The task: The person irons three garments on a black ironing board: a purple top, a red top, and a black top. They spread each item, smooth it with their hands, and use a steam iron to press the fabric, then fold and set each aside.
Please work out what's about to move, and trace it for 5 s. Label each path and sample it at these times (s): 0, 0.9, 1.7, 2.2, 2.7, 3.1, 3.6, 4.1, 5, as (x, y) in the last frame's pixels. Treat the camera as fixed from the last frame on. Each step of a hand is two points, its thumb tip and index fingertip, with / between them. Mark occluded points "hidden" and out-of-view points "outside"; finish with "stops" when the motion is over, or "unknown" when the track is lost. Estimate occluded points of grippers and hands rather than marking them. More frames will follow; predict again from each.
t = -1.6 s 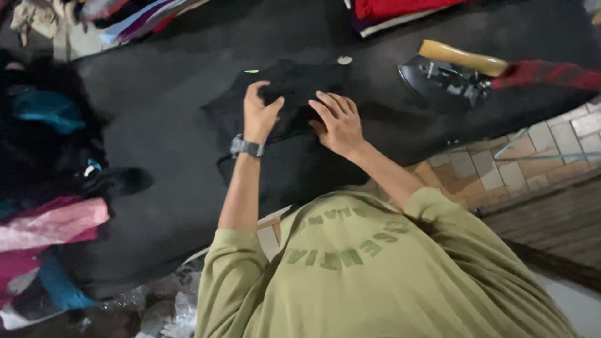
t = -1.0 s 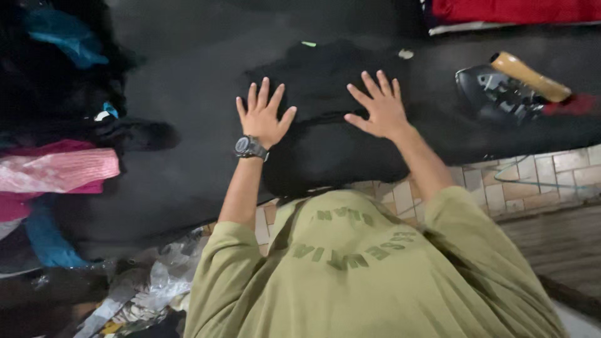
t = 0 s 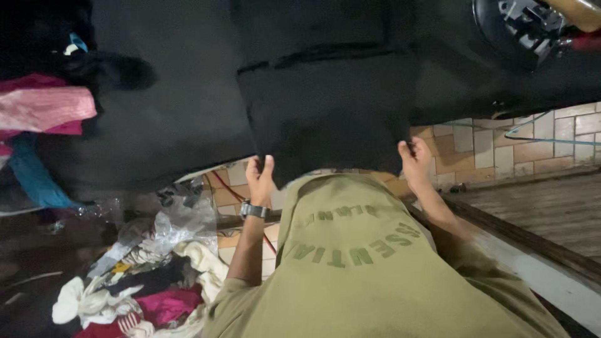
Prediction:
black top with green tag: (327, 84) (329, 43) (326, 26) (327, 25) (313, 35) (313, 35) (313, 35) (313, 35) (317, 24)
steam iron with wooden handle: (526, 23) (526, 23) (526, 23) (502, 35) outside outside (260, 90) outside (509, 10)
left hand: (271, 155)/(270, 157) (230, 75)/(231, 75) (237, 79)/(229, 81) (243, 72)/(229, 66) outside (268, 96)/(247, 81) (188, 49)/(185, 43) (285, 72)/(269, 41) (263, 101)/(255, 105)
right hand: (397, 138)/(400, 141) (453, 56)/(456, 39) (414, 54)/(424, 42) (512, 37)/(538, 36) outside outside (278, 101)/(269, 91) outside outside

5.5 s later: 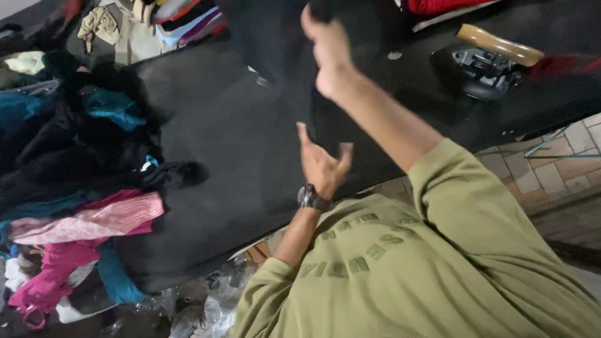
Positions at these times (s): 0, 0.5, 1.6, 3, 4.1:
black top with green tag: (277, 52) (329, 112) (312, 128) stops
steam iron with wooden handle: (484, 68) (484, 68) (430, 86) (271, 123) (370, 129)
left hand: (339, 144)/(295, 121) (305, 186)/(306, 159) (265, 115)/(255, 116) (282, 193)/(277, 193) (285, 171)/(277, 150)
right hand: (308, 18)/(309, 23) (401, 117)/(405, 106) (438, 83)/(456, 68) (265, 119)/(266, 105) (391, 133)/(387, 124)

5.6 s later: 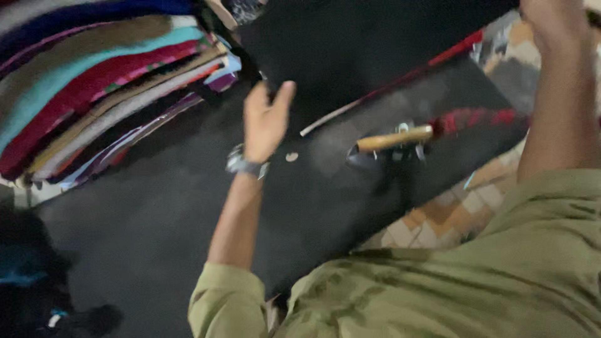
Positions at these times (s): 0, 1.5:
black long-sleeved garment: (33, 315) outside
left hand: (287, 89)/(284, 83) (116, 270)/(101, 256)
right hand: outside (280, 224)/(288, 223)

